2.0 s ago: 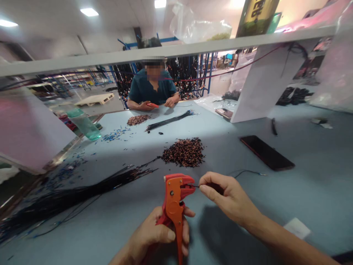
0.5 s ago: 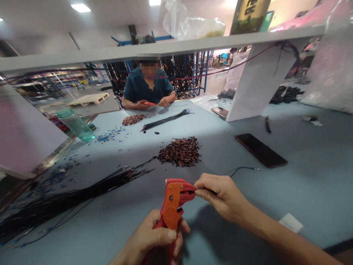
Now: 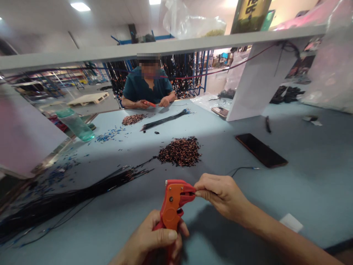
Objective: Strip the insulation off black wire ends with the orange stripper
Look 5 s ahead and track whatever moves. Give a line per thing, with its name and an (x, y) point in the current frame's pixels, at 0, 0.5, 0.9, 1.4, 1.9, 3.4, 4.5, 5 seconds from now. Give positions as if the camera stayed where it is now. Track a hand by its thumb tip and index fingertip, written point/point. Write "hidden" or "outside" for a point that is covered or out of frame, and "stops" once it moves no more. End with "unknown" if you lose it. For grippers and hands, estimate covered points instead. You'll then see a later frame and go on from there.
orange and red wire stripper: (172, 215) (171, 215) (171, 214) (170, 213) (155, 199) (177, 219) (176, 220) (176, 223)
single black wire: (224, 183) (225, 183) (224, 183) (222, 182) (226, 176) (217, 191) stops
left hand: (176, 233)/(185, 235) (179, 233)/(175, 245) (180, 232)/(171, 248) (180, 230)/(168, 246) (165, 213)/(169, 210) (167, 220)/(173, 211) (166, 220)/(173, 209) (165, 222)/(175, 216)
right hand: (195, 190)/(195, 197) (195, 190)/(194, 197) (196, 191)/(198, 201) (194, 190)/(193, 198) (200, 180)/(199, 186) (183, 214)/(186, 217) (180, 221)/(188, 225) (179, 224)/(193, 229)

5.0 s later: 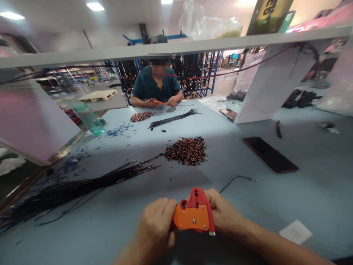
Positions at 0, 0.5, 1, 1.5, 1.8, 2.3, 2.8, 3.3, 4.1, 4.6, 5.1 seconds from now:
orange and red wire stripper: (181, 217) (178, 210) (133, 189) (127, 178) (131, 181) (132, 182) (130, 183) (135, 182) (149, 185) (154, 189) (170, 201)
single black wire: (221, 191) (222, 191) (228, 177) (228, 180) (226, 180) (210, 194) (214, 180) (219, 187) (220, 179) (240, 182) (237, 196)
left hand: (170, 215)/(180, 211) (169, 212)/(178, 207) (150, 189)/(147, 182) (139, 185)/(143, 178) (139, 182)/(142, 178) (141, 182)/(142, 181) (140, 182)/(140, 182) (145, 184)/(146, 183) (157, 191)/(160, 188) (160, 197)/(165, 193) (170, 219)/(183, 205)
right hand: (185, 218)/(198, 224) (189, 212)/(194, 213) (202, 183)/(195, 185) (200, 188)/(201, 194) (201, 186)/(198, 192) (180, 190)/(180, 195) (182, 165)/(183, 168) (189, 174)/(190, 177) (187, 164)/(188, 167) (200, 166)/(201, 171) (195, 179)/(198, 186)

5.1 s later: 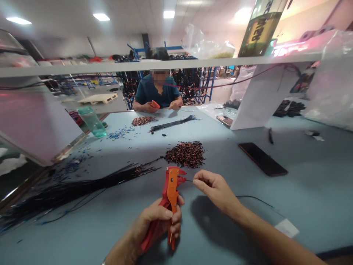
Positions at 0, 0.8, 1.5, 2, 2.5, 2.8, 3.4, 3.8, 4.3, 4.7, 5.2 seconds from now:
orange and red wire stripper: (172, 199) (160, 193) (160, 203) (171, 199) (178, 216) (178, 211) (178, 209) (171, 212) (173, 206) (176, 207) (176, 207)
single black wire: (233, 194) (236, 195) (238, 195) (239, 193) (240, 194) (240, 196) (238, 196) (243, 194) (243, 189) (238, 188) (237, 188)
left hand: (171, 215)/(183, 204) (169, 208)/(172, 182) (173, 206)/(173, 187) (178, 223)/(183, 211) (175, 216)/(182, 202) (169, 214)/(179, 197) (169, 214)/(178, 196) (178, 218)/(182, 206) (179, 234)/(193, 216) stops
right hand: (194, 180)/(197, 186) (199, 181)/(200, 187) (200, 181)/(200, 188) (201, 183)/(201, 188) (200, 183)/(202, 190) (198, 184)/(201, 191) (196, 190)/(198, 196) (203, 180)/(202, 186) (207, 182)/(203, 186) (204, 184)/(202, 189) (204, 186)/(202, 191)

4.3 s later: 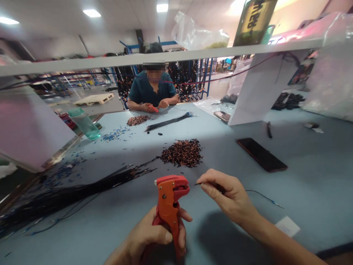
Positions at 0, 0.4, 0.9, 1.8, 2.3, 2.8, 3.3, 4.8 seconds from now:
orange and red wire stripper: (168, 211) (171, 212) (172, 211) (172, 212) (172, 213) (172, 212) (172, 212) (169, 203)
single black wire: (240, 191) (236, 189) (234, 189) (234, 190) (233, 189) (232, 189) (232, 188) (229, 186)
left hand: (173, 242)/(189, 220) (173, 243)/(191, 221) (174, 242)/(191, 222) (176, 244)/(193, 226) (181, 234)/(189, 232) (182, 232)/(179, 239) (183, 232)/(176, 238) (177, 214)/(171, 227)
right hand: (203, 184)/(199, 188) (200, 186)/(198, 192) (200, 188)/(198, 194) (200, 188)/(198, 195) (200, 188)/(196, 195) (199, 188)/(195, 195) (200, 188)/(195, 195) (197, 184)/(195, 190)

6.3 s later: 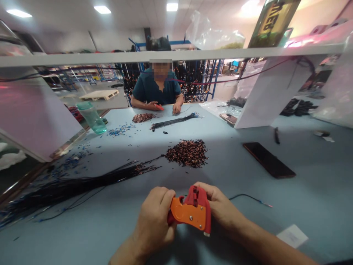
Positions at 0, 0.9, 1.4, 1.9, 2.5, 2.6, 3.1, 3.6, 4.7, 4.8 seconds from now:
orange and red wire stripper: (179, 211) (180, 211) (180, 211) (179, 212) (179, 213) (179, 213) (179, 207) (156, 188) (151, 185) (152, 185)
single black wire: (230, 199) (228, 199) (227, 199) (228, 198) (227, 199) (227, 199) (227, 198) (233, 184) (232, 192) (235, 191)
left hand: (172, 211)/(178, 199) (171, 214)/(178, 194) (172, 212)/(177, 204) (171, 214)/(176, 206) (167, 214)/(175, 212) (167, 214)/(174, 213) (165, 211)/(172, 215) (156, 191)/(157, 187) (158, 192)/(164, 192) (160, 194)/(165, 195)
right hand: (188, 202)/(194, 204) (185, 208)/(187, 213) (185, 209)/(188, 213) (185, 211)/(191, 214) (182, 213)/(195, 216) (183, 213)/(194, 216) (183, 210)/(195, 215) (199, 187)/(192, 189) (196, 181)/(195, 185) (200, 179)/(196, 180)

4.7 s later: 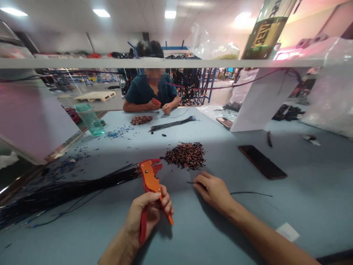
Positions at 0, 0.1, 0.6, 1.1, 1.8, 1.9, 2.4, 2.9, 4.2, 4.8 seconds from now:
orange and red wire stripper: (152, 187) (153, 187) (166, 197) (165, 201) (175, 208) (174, 207) (176, 210) (168, 212) (177, 211) (176, 210)
single black wire: (230, 193) (233, 192) (232, 199) (234, 202) (237, 203) (237, 203) (240, 204) (245, 200) (235, 193) (233, 193)
left hand: (159, 193)/(165, 194) (161, 196)/(166, 196) (171, 215)/(177, 212) (164, 205)/(166, 198) (167, 207)/(170, 202) (168, 207)/(171, 201) (168, 211)/(173, 201) (177, 234)/(188, 219) (180, 241)/(194, 230) (184, 233)/(191, 234)
right hand: (195, 183)/(194, 187) (199, 180)/(195, 182) (197, 189)/(199, 195) (195, 190)/(198, 196) (198, 186)/(200, 192) (198, 186)/(199, 191) (197, 185)/(199, 191) (205, 183)/(206, 188) (202, 188)/(201, 196) (201, 188)/(200, 196)

